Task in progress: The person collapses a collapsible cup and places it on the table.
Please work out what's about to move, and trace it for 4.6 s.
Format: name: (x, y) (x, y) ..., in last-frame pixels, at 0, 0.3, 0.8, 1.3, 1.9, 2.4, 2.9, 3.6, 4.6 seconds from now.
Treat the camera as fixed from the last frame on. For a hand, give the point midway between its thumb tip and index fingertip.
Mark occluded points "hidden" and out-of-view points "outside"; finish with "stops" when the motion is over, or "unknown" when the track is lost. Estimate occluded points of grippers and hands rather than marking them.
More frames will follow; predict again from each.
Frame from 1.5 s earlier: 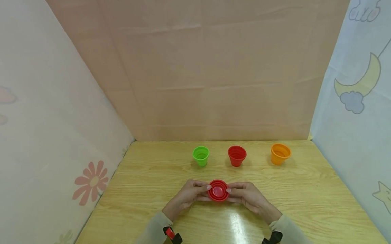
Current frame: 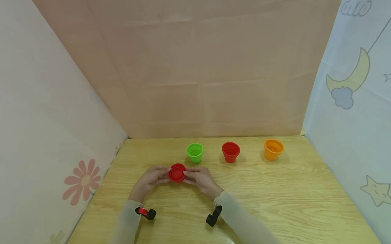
collapsed red silicone cup: (177, 173) (171, 168) (164, 163) (163, 160) stops
left hand: (174, 172) (168, 167) (161, 163) (160, 160) (161, 159) (159, 156) (181, 155) (195, 155) (195, 155)
right hand: (186, 173) (179, 169) (171, 164) (171, 160) (172, 160) (170, 163) (191, 160) (202, 157) (201, 157)

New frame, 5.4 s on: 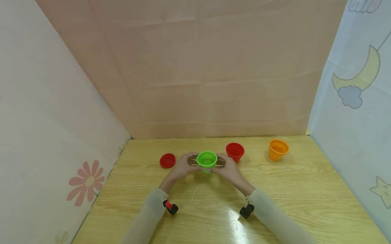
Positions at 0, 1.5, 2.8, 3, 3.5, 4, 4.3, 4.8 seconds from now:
green collapsible cup: (206, 161) (219, 182) (219, 187) (219, 188) (220, 188) (219, 189) (218, 186) (217, 182)
left hand: (206, 163) (218, 185) (219, 185) (218, 185) (215, 181) (217, 184) (215, 182) (214, 182)
right hand: (212, 164) (227, 187) (226, 185) (225, 185) (227, 185) (228, 184) stops

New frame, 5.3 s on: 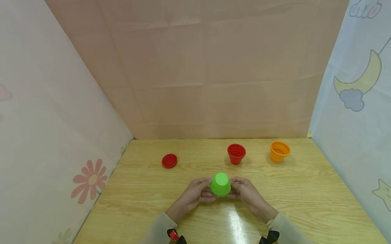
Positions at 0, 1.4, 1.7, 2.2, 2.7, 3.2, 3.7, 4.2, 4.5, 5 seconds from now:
green collapsible cup: (221, 184) (222, 186) (223, 187) (222, 190) (221, 191) (221, 192) (221, 189) (219, 186) stops
left hand: (217, 183) (218, 187) (220, 187) (221, 188) (220, 191) (221, 190) (220, 187) (218, 184) (220, 187) (219, 190)

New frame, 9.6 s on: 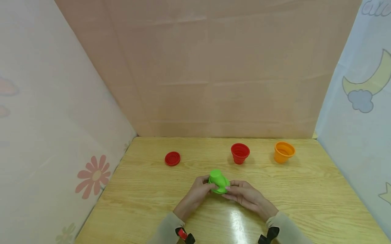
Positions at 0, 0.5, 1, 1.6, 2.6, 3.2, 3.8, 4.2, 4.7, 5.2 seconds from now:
green collapsible cup: (219, 182) (220, 183) (221, 183) (220, 184) (221, 187) (222, 190) (222, 192) (222, 191) (224, 190) (225, 187)
right hand: (230, 190) (229, 190) (229, 189) (231, 185) (232, 185) (230, 187) (228, 187) (230, 187) (230, 186) (233, 183)

